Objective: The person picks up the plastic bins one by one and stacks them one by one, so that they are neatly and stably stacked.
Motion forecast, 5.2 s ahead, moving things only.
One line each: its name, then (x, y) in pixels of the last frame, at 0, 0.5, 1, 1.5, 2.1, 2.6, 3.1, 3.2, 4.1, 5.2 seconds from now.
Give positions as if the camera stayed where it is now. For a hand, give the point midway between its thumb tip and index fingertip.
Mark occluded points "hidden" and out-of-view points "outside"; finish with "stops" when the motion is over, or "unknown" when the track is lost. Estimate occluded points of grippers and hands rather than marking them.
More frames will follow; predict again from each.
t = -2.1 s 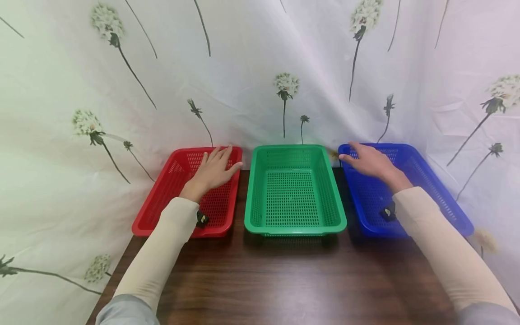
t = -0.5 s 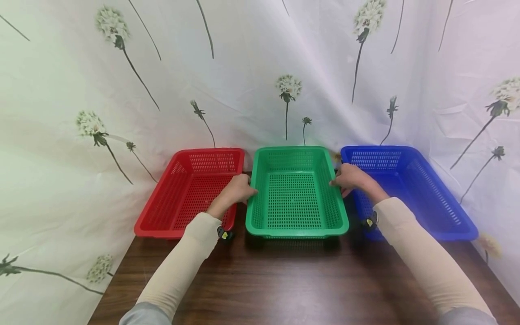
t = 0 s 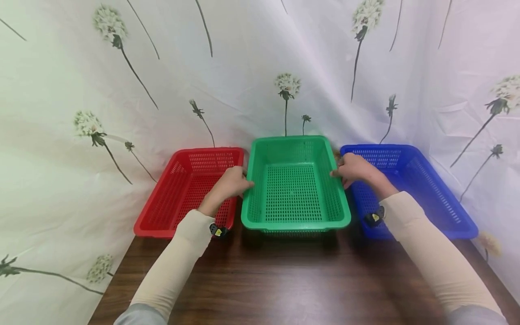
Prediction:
green plastic basket: (294, 184) (289, 176) (274, 168) (250, 165) (215, 164) (197, 167) (192, 175) (193, 177) (198, 191) (221, 190)
red plastic basket: (197, 192) (197, 192) (197, 192) (197, 192) (197, 192) (197, 192) (197, 192) (197, 192) (197, 192) (220, 195)
left hand: (242, 181) (233, 169) (215, 162) (191, 157) (158, 157) (138, 163) (136, 173) (137, 175) (146, 189) (174, 188)
right hand: (323, 176) (320, 167) (308, 158) (286, 156) (251, 155) (232, 157) (223, 166) (222, 170) (225, 186) (246, 179)

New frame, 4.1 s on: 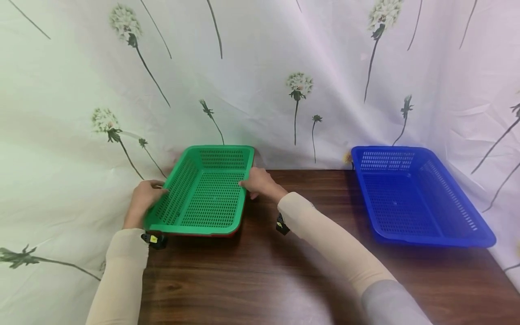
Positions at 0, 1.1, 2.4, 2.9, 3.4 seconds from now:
green plastic basket: (206, 190) (230, 190) (284, 191) stops
red plastic basket: (206, 195) (229, 194) (283, 196) hidden hidden
left hand: (155, 187) (182, 188) (232, 187) (249, 169) (307, 158)
right hand: (233, 186) (255, 179) (311, 185) (326, 173) (371, 163)

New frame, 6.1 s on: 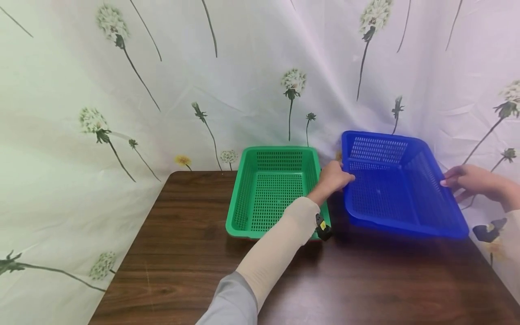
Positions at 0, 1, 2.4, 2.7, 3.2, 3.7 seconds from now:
blue plastic basket: (398, 184) (382, 168) (327, 160) (312, 163) (288, 169) hidden
left hand: (338, 174) (320, 153) (265, 148) (250, 152) (228, 160) unknown
right hand: (434, 182) (422, 164) (368, 155) (351, 157) (326, 162) unknown

